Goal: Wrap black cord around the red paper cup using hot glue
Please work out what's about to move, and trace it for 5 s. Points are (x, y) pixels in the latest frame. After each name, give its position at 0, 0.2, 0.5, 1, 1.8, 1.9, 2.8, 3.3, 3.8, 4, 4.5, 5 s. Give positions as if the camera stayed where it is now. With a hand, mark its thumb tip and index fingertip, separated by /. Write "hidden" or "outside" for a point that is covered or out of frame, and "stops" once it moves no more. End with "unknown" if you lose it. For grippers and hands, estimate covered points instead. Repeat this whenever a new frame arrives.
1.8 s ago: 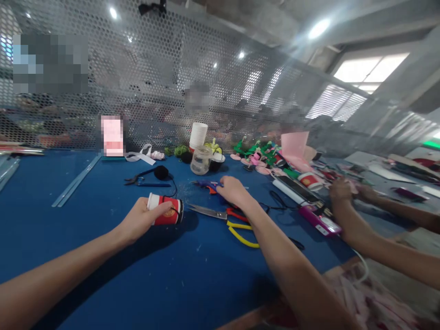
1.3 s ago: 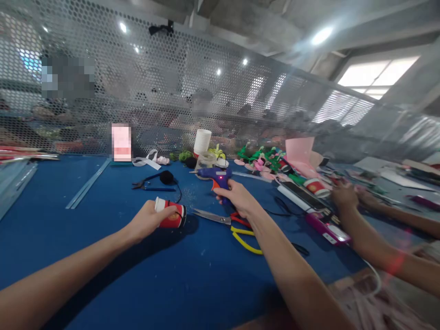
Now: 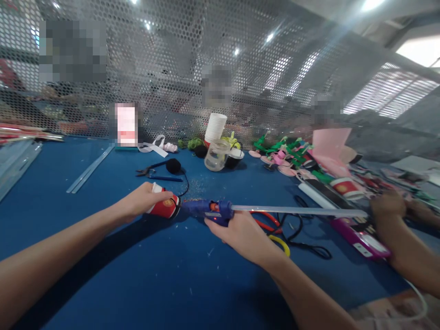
blue hot glue gun: (211, 211) (211, 210) (211, 209) (211, 205) (210, 201) (212, 201) (213, 208) (212, 207) (213, 205) (212, 203) (212, 203) (209, 213)

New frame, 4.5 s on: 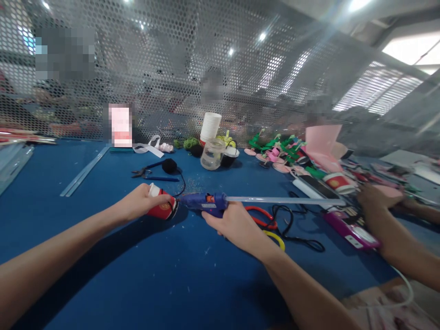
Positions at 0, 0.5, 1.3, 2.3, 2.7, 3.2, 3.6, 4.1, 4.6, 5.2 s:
red paper cup: (162, 205) (160, 205) (162, 205) (166, 200) (167, 207) (172, 211) (174, 213) stops
blue hot glue gun: (207, 202) (205, 212) (205, 196) (221, 189) (227, 187) stops
left hand: (173, 199)/(159, 207) (172, 195)/(159, 205) (172, 200)/(157, 206) (176, 193)/(169, 206) (179, 195)/(164, 212) (180, 194)/(172, 213) (182, 198)/(167, 217) (181, 203)/(170, 221) stops
right hand: (206, 212)/(214, 219) (208, 220)/(217, 228) (202, 209)/(210, 216) (189, 195)/(193, 190) (181, 200)/(185, 205) (193, 190)/(190, 186) (194, 191)/(191, 188) (192, 194)/(189, 191) (192, 196)/(189, 194) (191, 198)/(189, 196)

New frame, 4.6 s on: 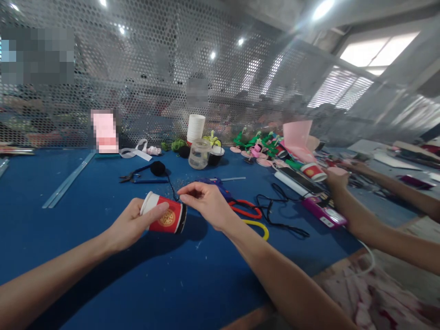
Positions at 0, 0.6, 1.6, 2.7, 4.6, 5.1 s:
red paper cup: (164, 214) (164, 214) (157, 207) (157, 208) (150, 198) (153, 200)
black cord: (175, 195) (175, 196) (170, 192) (169, 192) (164, 180) (166, 184)
left hand: (170, 206)/(162, 224) (170, 205)/(163, 224) (158, 188)/(159, 196) (159, 189)/(159, 196) (146, 183)/(147, 186) (154, 184)/(156, 198)
right hand: (180, 196)/(178, 194) (180, 198)/(178, 196) (173, 208)/(179, 210) (176, 203)/(180, 211) (163, 254)/(157, 254) (177, 204)/(177, 207)

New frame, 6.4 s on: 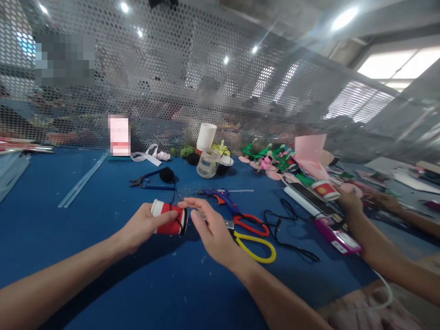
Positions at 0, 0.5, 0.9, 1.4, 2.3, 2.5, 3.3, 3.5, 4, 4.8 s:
red paper cup: (170, 219) (165, 211) (163, 211) stops
blue hot glue gun: (221, 196) (218, 194) (215, 186) (202, 213) (201, 220) stops
left hand: (179, 211)/(175, 221) (175, 206)/(167, 216) (174, 206)/(159, 216) (171, 204)/(163, 214) (169, 204)/(163, 212) (169, 204)/(160, 212) unknown
right hand: (195, 211)/(186, 201) (224, 203)/(222, 201) (211, 202)/(212, 202) (197, 222)/(203, 230) (200, 226)/(204, 232) (200, 227)/(206, 234) (202, 226)/(206, 232) (203, 227)/(206, 233) (203, 229)/(204, 234) (204, 226)/(202, 230)

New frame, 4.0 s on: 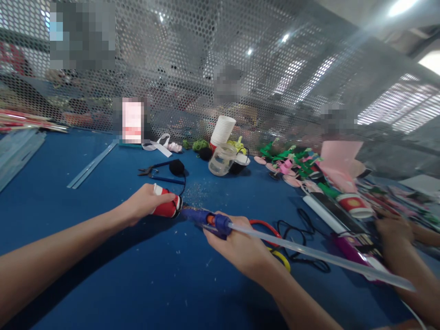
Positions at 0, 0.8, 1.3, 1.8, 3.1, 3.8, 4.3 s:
blue hot glue gun: (210, 221) (211, 218) (212, 215) stops
right hand: (210, 228)/(211, 233) (212, 225)/(209, 229) (214, 219)/(209, 224) (215, 221)/(212, 227) (212, 217)/(212, 224) (214, 219)/(216, 228) (214, 219)/(221, 229)

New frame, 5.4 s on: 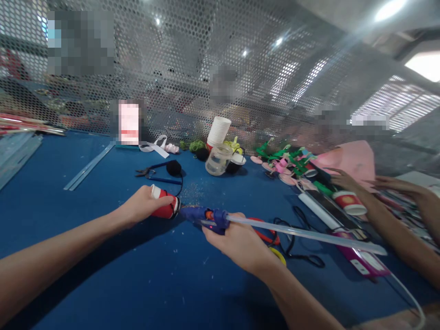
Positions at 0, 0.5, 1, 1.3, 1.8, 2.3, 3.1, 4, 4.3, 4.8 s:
red paper cup: (164, 204) (164, 204) (166, 201) (167, 200) (174, 203) (174, 201) (172, 215) (173, 209) stops
blue hot glue gun: (208, 217) (207, 216) (229, 182) (217, 190) (238, 198) stops
right hand: (210, 226)/(213, 234) (208, 224)/(216, 234) (224, 187)/(224, 196) (217, 190)/(222, 198) (175, 190)/(181, 190) (184, 187)/(188, 193) (191, 187)/(188, 185) (189, 190)/(184, 189) (191, 189)/(186, 188) (187, 193)/(184, 191)

